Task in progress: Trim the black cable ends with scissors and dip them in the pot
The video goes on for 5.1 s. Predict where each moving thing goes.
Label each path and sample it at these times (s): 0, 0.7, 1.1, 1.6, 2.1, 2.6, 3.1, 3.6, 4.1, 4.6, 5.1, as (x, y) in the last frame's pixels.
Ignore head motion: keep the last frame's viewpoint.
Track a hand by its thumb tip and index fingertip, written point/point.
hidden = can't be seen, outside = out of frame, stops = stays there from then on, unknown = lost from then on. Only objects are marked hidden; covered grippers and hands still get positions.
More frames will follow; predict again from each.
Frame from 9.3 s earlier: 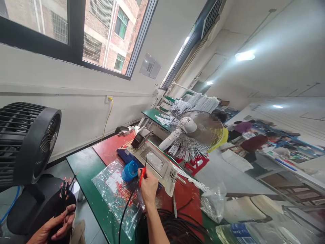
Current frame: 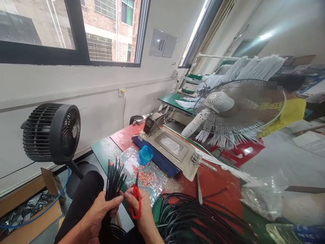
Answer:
red-handled scissors: (136, 193) (128, 203) (132, 203) (135, 195) (133, 197) (134, 199) (133, 197) (133, 197) (133, 196) (132, 198) (136, 194)
bundle of black cables: (111, 193) (106, 187) (108, 186) (113, 191) (114, 192) (115, 192) (115, 191) (114, 191) (114, 191) (113, 189) (113, 188)
left hand: (123, 197)/(122, 200) (117, 186)/(118, 190) (119, 185)/(120, 189) (124, 196)/(122, 202) (124, 196)/(123, 203) (125, 196)/(121, 208) (124, 194)/(122, 203) (124, 192)/(122, 205) (124, 192)/(122, 204) (123, 190)/(125, 193) (124, 192)/(125, 195)
right hand: (125, 191)/(126, 197) (122, 203)/(133, 211) (122, 198)/(137, 208) (128, 190)/(127, 204) (128, 192)/(126, 211) (128, 190)/(122, 212) (128, 192)/(124, 211) (128, 189)/(124, 211) (128, 190)/(125, 210) (122, 195)/(125, 207) (129, 188)/(127, 205)

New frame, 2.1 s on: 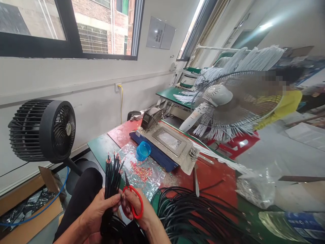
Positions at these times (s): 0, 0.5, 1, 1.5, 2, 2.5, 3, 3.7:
left hand: (122, 194)/(120, 200) (123, 193)/(119, 205) (121, 192)/(120, 200) (121, 190)/(120, 202) (121, 189)/(120, 201) (120, 187)/(122, 190) (121, 189)/(123, 192) (117, 185)/(118, 181)
right hand: (125, 189)/(124, 207) (125, 187)/(120, 209) (125, 189)/(122, 208) (125, 186)/(122, 207) (125, 188)/(122, 206) (120, 193)/(123, 204) (126, 185)/(125, 202) (123, 193)/(122, 192)

